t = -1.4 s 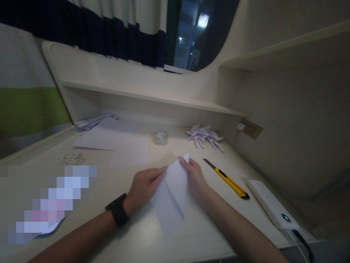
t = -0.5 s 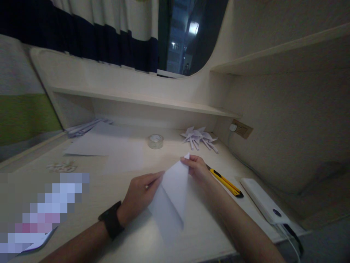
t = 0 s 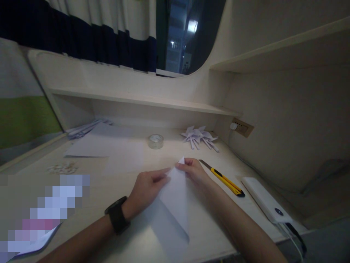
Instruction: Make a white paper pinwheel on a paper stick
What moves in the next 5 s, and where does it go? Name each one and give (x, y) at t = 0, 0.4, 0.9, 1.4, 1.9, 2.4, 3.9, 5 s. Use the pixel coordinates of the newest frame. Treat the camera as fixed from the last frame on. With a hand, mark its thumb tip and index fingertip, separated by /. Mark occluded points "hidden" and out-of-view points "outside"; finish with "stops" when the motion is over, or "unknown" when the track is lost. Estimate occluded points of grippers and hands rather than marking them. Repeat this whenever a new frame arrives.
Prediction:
folded white paper sheet: (172, 203) (169, 209) (172, 215) (170, 213) (165, 215) (165, 215) (166, 214) (168, 215)
left hand: (170, 177)/(173, 171) (165, 182)/(172, 176) (173, 183)/(174, 176) (174, 182)/(174, 179) (166, 179)/(170, 171) (165, 182)/(173, 172) stops
right hand: (175, 166)/(177, 168) (177, 166)/(178, 169) (176, 168)/(178, 170) (175, 164)/(177, 169) (178, 165)/(177, 168) (180, 163)/(179, 164) (183, 160)/(181, 164) (178, 163)/(180, 167)

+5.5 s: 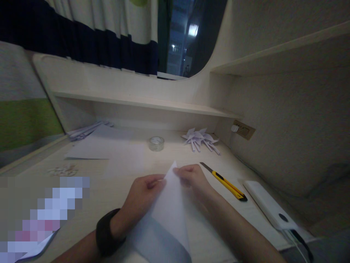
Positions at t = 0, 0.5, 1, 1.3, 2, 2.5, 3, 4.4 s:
folded white paper sheet: (166, 218) (167, 220) (167, 222) (167, 223) (165, 222) (165, 220) (162, 215) (161, 208)
left hand: (166, 181)/(172, 179) (169, 186)/(174, 182) (171, 188)/(176, 185) (171, 189)/(175, 185) (169, 187)/(173, 186) (167, 184)/(172, 182) (164, 179)/(168, 177) (159, 174)/(162, 166)
right hand: (174, 170)/(180, 182) (178, 166)/(178, 172) (184, 158)/(182, 166) (185, 159)/(184, 165) (180, 168)/(174, 170) (178, 164)/(174, 172) (172, 172)/(173, 181) (170, 174)/(171, 183)

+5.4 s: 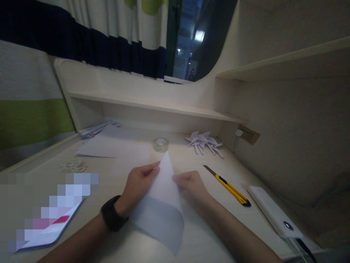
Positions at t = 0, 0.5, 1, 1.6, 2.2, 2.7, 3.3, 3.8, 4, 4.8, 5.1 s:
folded white paper sheet: (162, 201) (161, 199) (159, 195) (159, 194) (156, 191) (155, 188) (153, 186) (151, 183) (151, 184) (152, 210) (144, 217)
left hand: (161, 168)/(161, 162) (161, 166)/(161, 161) (158, 164)/(159, 159) (159, 163)/(159, 158) (156, 162)/(156, 157) (154, 159)/(154, 153) (151, 157)/(151, 152) (149, 154)/(148, 150) (149, 154)/(148, 150) (162, 173)/(163, 179) (159, 176)/(159, 178)
right hand: (173, 177)/(176, 188) (172, 177)/(175, 188) (170, 181)/(175, 192) (170, 181)/(177, 192) (168, 185)/(173, 194) (167, 184)/(174, 195) (166, 186)/(173, 197) (166, 189)/(170, 196) (167, 188)/(172, 194) (176, 176)/(173, 168) (165, 195)/(163, 178)

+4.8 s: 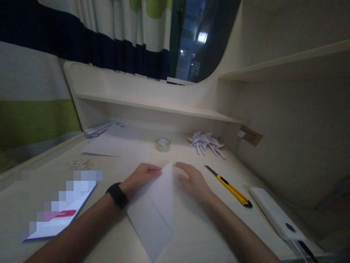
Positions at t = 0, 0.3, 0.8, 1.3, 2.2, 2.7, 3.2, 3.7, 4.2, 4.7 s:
folded white paper sheet: (154, 207) (146, 214) (145, 210) (145, 208) (146, 219) (144, 220) (142, 220) (143, 221) (142, 222) (140, 223)
left hand: (164, 172)/(165, 178) (161, 175)/(161, 177) (168, 247)/(173, 213) (165, 256)/(173, 215) (166, 193)/(172, 188) (162, 189)/(169, 183) (162, 185)/(168, 184) (163, 186)/(167, 186) (161, 188)/(170, 184) (162, 189)/(170, 184)
right hand: (177, 176)/(175, 167) (166, 194)/(165, 178) (166, 192)/(164, 178) (167, 177)/(167, 167) (172, 177)/(173, 178) (171, 176)/(173, 176) (170, 183)/(171, 182) (168, 191)/(169, 191) (168, 198)/(171, 199) (160, 230)/(165, 234)

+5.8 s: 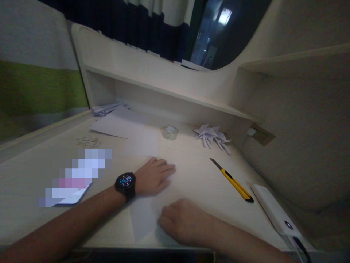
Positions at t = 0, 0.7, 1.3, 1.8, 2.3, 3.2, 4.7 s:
folded white paper sheet: (148, 205) (147, 204) (149, 203) (150, 202) (152, 201) (170, 198) (181, 169)
left hand: (171, 182)/(179, 172) (169, 178)/(176, 166) (166, 177)/(172, 167) (167, 176)/(172, 167) (166, 171)/(168, 166) (170, 184)/(165, 176) (168, 159)/(163, 163)
right hand: (164, 225)/(169, 228) (164, 224)/(167, 227) (179, 168)/(178, 168) (179, 167)/(178, 166) (159, 259)/(165, 260) (181, 191)/(182, 178) (189, 165)/(187, 168)

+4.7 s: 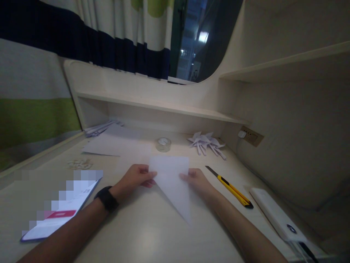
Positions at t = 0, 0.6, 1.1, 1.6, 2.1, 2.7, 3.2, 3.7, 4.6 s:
folded white paper sheet: (173, 182) (174, 183) (175, 185) (176, 189) (176, 192) (171, 196) (175, 204) (175, 207) (163, 189)
left hand: (159, 173)/(154, 178) (157, 175)/(156, 177) (155, 174)/(154, 177) (154, 173)/(155, 174) (151, 172)/(156, 173) (156, 172)/(155, 174) (163, 179)/(163, 178) (167, 178)/(166, 183) (150, 160)/(149, 169)
right hand: (181, 176)/(180, 180) (183, 176)/(179, 172) (184, 176)/(182, 176) (184, 175)/(180, 170) (188, 180)/(183, 175) (189, 185)/(182, 183) (168, 184)/(173, 192) (169, 184)/(172, 190) (174, 176)/(176, 181)

